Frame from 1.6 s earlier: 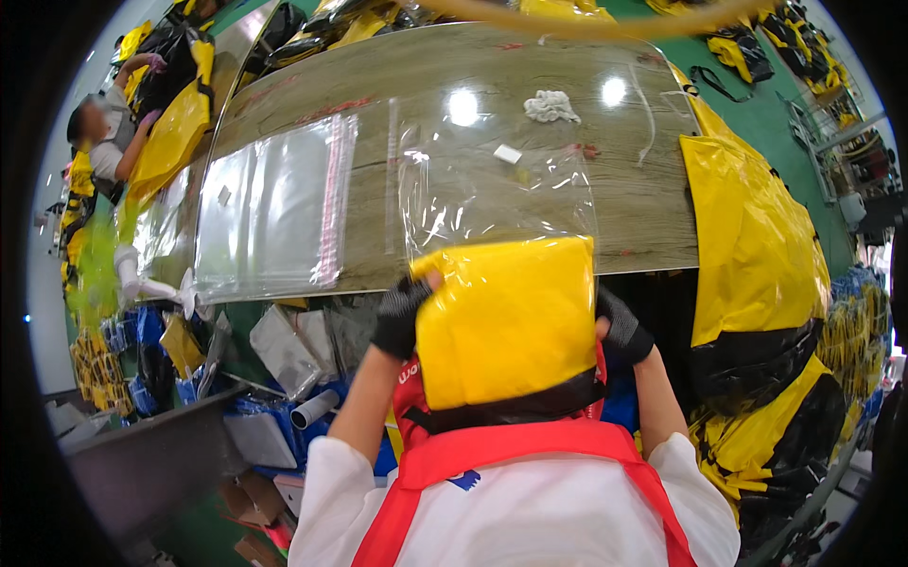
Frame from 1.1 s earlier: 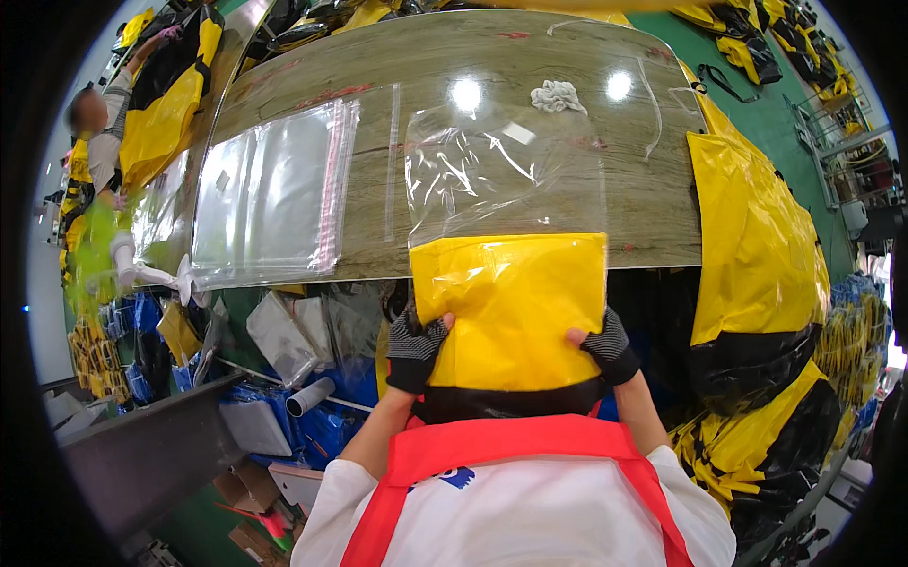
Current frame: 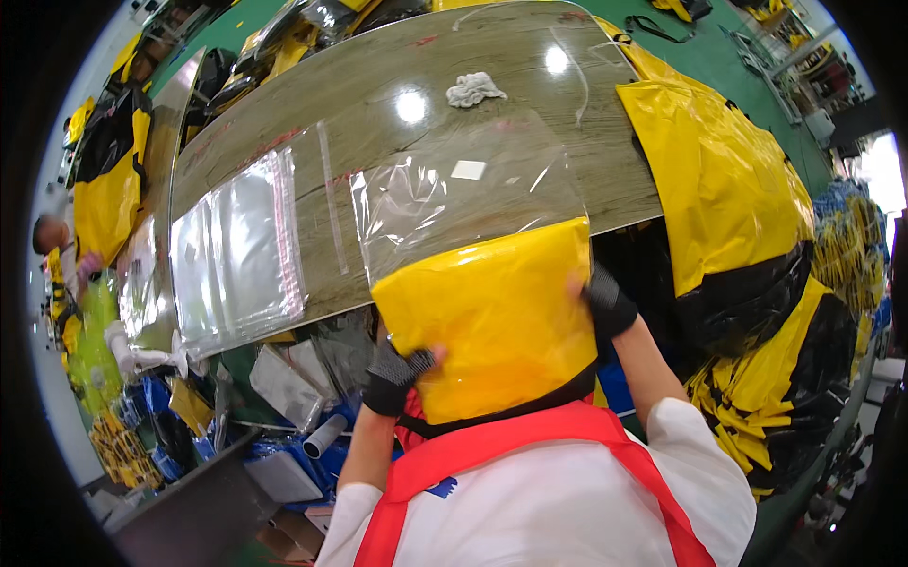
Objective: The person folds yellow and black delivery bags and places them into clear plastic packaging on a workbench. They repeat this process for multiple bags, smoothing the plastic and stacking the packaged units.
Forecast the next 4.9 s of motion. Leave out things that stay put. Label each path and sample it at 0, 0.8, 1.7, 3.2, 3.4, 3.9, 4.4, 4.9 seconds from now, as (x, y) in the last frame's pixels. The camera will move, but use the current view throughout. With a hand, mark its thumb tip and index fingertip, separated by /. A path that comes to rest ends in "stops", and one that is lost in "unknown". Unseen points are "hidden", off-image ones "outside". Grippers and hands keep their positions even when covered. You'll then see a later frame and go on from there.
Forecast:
yellow and black delivery bag: (490, 326) (457, 299) (513, 140) (452, 179) (464, 163) (514, 152) (482, 279) (480, 271)
clear plastic packaging bag: (472, 241) (433, 273) (438, 97) (451, 196) (463, 179) (506, 146) (474, 251) (476, 238)
left hand: (436, 354)/(425, 317) (449, 410)/(437, 367) (538, 271)/(520, 228) (314, 189)/(327, 177) (266, 181)/(277, 176) (190, 121)/(208, 119) (341, 145)/(359, 153) (366, 137)/(390, 136)
right hand: (559, 295)/(548, 267) (547, 375)/(554, 320) (591, 200)/(585, 178) (567, 117)/(552, 115) (605, 76)/(584, 74) (710, 26)/(677, 17) (536, 92)/(533, 111) (434, 118)/(429, 108)

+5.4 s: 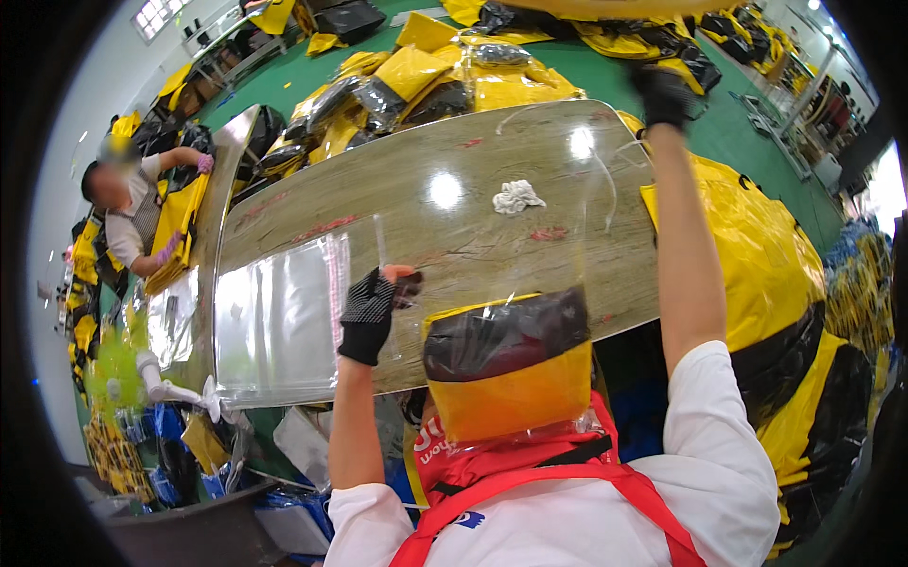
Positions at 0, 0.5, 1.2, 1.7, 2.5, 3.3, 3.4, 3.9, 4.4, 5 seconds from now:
yellow and black delivery bag: (511, 369) (499, 359) (510, 387) (460, 88) hidden hidden hidden hidden hidden hidden
clear plastic packaging bag: (505, 340) (494, 345) (509, 378) (455, 85) hidden hidden hidden hidden hidden hidden
yellow and black delivery bag: (752, 269) (752, 269) (752, 269) (720, 307) (483, 274) (466, 325) (475, 322) (501, 342) (522, 334) (518, 332)
thin adhesive backing strip: (624, 135) (520, 175) hidden hidden hidden hidden hidden hidden hidden hidden
left hand: (390, 272)/(407, 275) (359, 309)/(390, 298) (449, 376)/(446, 358) (474, 164)/(501, 190) (265, 287)/(244, 273) (568, 310)/(581, 275) (564, 312)/(576, 278) (284, 339)/(274, 319) (476, 427)/(478, 371) (559, 374)/(581, 342)
right hand: (547, 127)/(552, 136) (570, 242)/(546, 245) (630, 282)/(651, 255) (568, 393)/(559, 374) (609, 262)/(627, 230) (639, 376)/(646, 368) (657, 336)/(661, 328) (634, 324)/(623, 318) (622, 265)/(631, 221) (594, 359)/(599, 347)

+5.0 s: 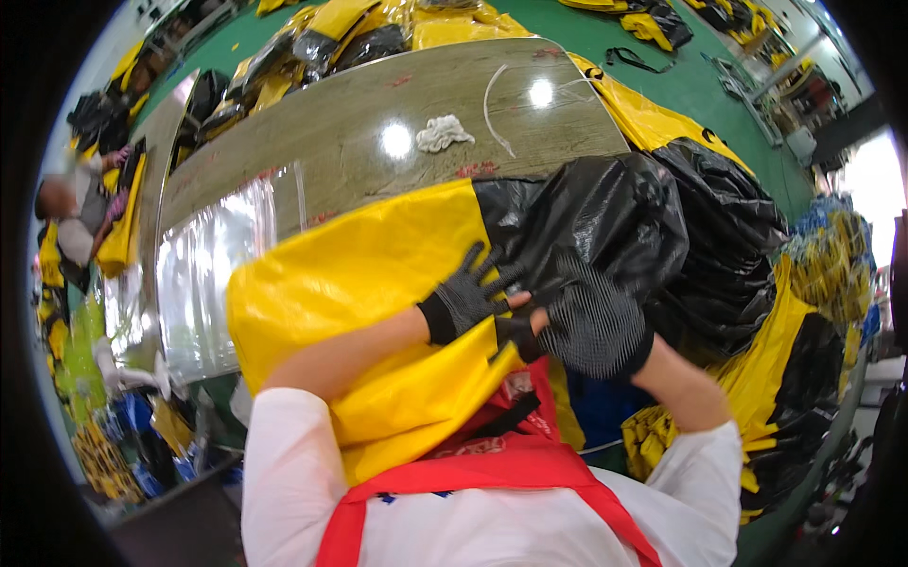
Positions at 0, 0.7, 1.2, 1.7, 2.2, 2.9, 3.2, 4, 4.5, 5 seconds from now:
yellow and black delivery bag: (447, 276) (424, 278) (419, 262) (420, 246) (425, 249) (410, 271) (387, 285) (421, 260) (446, 268) (488, 306)
left hand: (497, 325)/(522, 290) (268, 401)/(251, 383) (229, 323)/(232, 322) (235, 315)/(214, 302) (460, 252)/(459, 204) (497, 212)/(512, 185) (322, 272)/(310, 234) (437, 266)/(415, 230) (492, 229)/(471, 197) (393, 253)/(438, 246)
right hand: (528, 309)/(537, 296) (515, 194)/(522, 191) (601, 236)/(596, 210) (554, 177)/(566, 169) (554, 207)/(561, 170) (490, 278)/(475, 244) (435, 319)/(421, 274) (366, 311)/(363, 280) (447, 387)/(445, 355) (563, 270)/(557, 256)

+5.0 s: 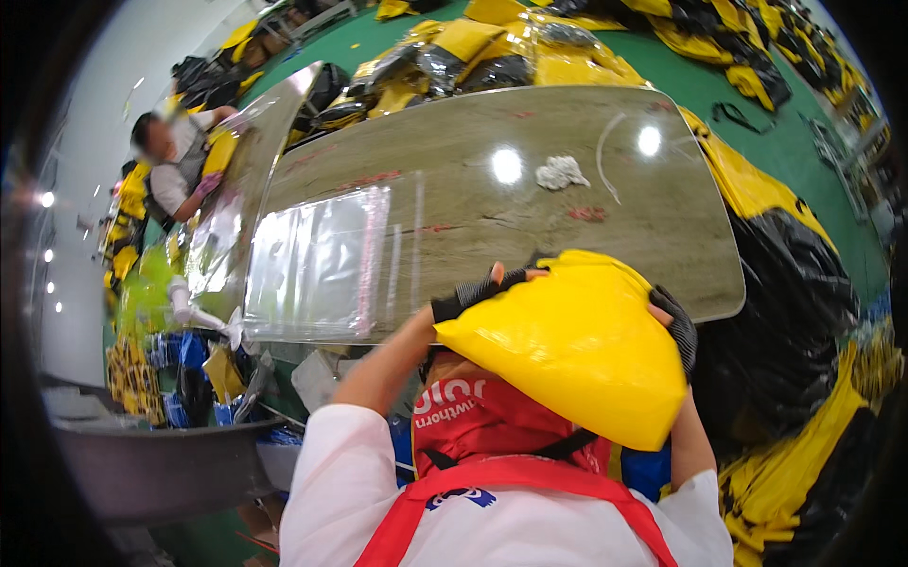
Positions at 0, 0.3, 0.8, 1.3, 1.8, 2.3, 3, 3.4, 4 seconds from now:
yellow and black delivery bag: (575, 340) (581, 281) (578, 300) (595, 326) (590, 327) (591, 329) (484, 372) (493, 369) (491, 372)
clear plastic packaging bag: (315, 266) (315, 266) (323, 270) (422, 262) (427, 262) (427, 263) (419, 255) (464, 245) (465, 237)
left hand: (502, 276)/(541, 277) (522, 323)/(511, 293) (386, 286)/(382, 265) (465, 314)/(466, 285) (457, 304)/(460, 292) (456, 303)/(454, 300) (428, 329)/(433, 318) (452, 326)/(455, 321) (458, 316)/(460, 305)
right hand: (648, 320)/(644, 306) (639, 327)/(637, 310) (640, 333)/(636, 315) (655, 339)/(651, 325) (658, 336)/(653, 323) (659, 338)/(655, 323) (580, 289)/(568, 287) (575, 282)/(575, 285) (545, 295)/(558, 295)

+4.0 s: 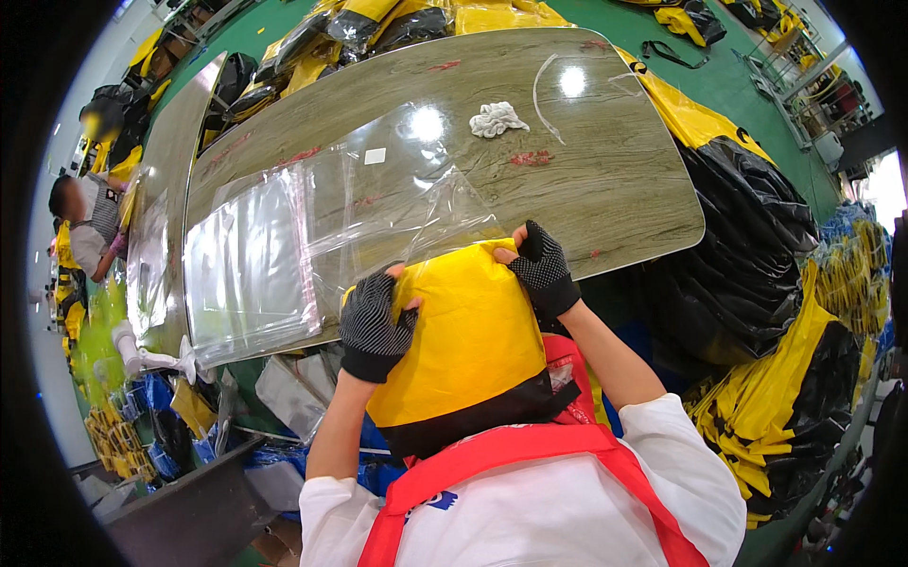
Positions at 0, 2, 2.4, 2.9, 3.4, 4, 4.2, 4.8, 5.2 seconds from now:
yellow and black delivery bag: (457, 347) (443, 342) (440, 342) (441, 340) (444, 342) (476, 352) (484, 351) (515, 328) (515, 328)
clear plastic packaging bag: (397, 206) (415, 195) (412, 196) (416, 195) (424, 197) (438, 208) (456, 205) (485, 192) (462, 192)
left hand: (407, 295)/(406, 282) (482, 327)/(487, 287) (482, 327)/(487, 284) (481, 328)/(486, 286) (375, 305)/(334, 271) (429, 340)/(419, 338) (423, 351)/(422, 331) (461, 184)/(453, 180) (504, 132)/(504, 120)
right hand: (496, 253)/(511, 251) (530, 255)/(524, 250) (518, 239)/(513, 238) (527, 253)/(528, 251) (533, 285)/(535, 286) (539, 340)/(538, 314) (552, 337)/(550, 331) (558, 155)/(557, 148) (526, 141)/(528, 135)

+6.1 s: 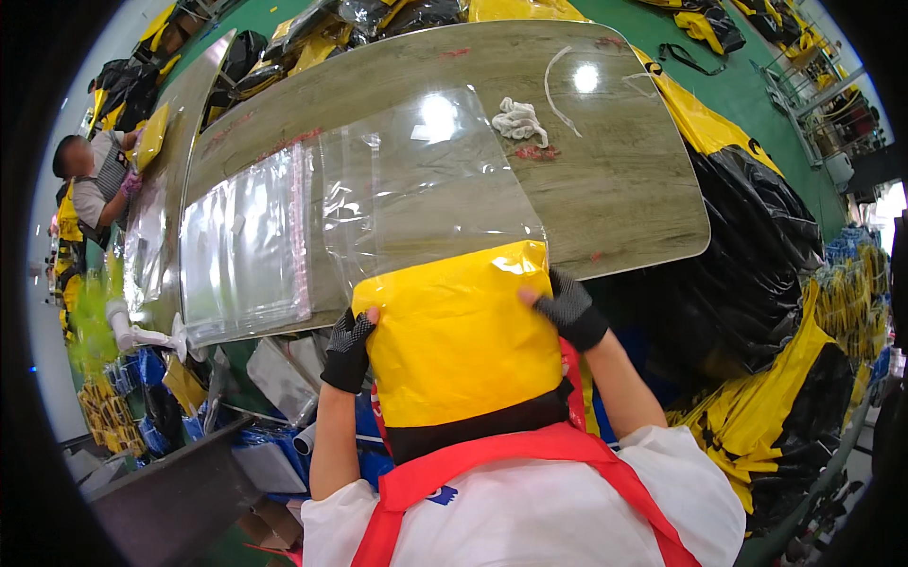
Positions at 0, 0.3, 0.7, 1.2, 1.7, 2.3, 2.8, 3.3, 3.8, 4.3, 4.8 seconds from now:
yellow and black delivery bag: (461, 347) (464, 352) (464, 354) (481, 354) (471, 358) (481, 344) (477, 368) (484, 366) (483, 363) (511, 364) (485, 340)
clear plastic packaging bag: (433, 198) (455, 227) (453, 234) (481, 251) (469, 262) (467, 262) (467, 274) (483, 290) (481, 292) (512, 332) (472, 275)
left hand: (371, 314)/(379, 300) (407, 374)/(413, 349) (396, 319)/(403, 303) (421, 373)/(418, 337) (383, 309)/(397, 290) (426, 413)/(416, 358) (414, 378)/(412, 348) (425, 347)/(423, 321) (401, 326)/(409, 301) (457, 461)/(460, 409) (436, 399)/(429, 365)
right hand: (521, 288)/(515, 275) (532, 346)/(531, 328) (548, 337)/(537, 323) (548, 348)/(547, 309) (541, 338)/(533, 314) (542, 395)/(549, 371) (548, 346)/(550, 317) (567, 337)/(554, 302) (548, 344)/(554, 318) (576, 429)/(563, 382) (551, 376)/(562, 354)

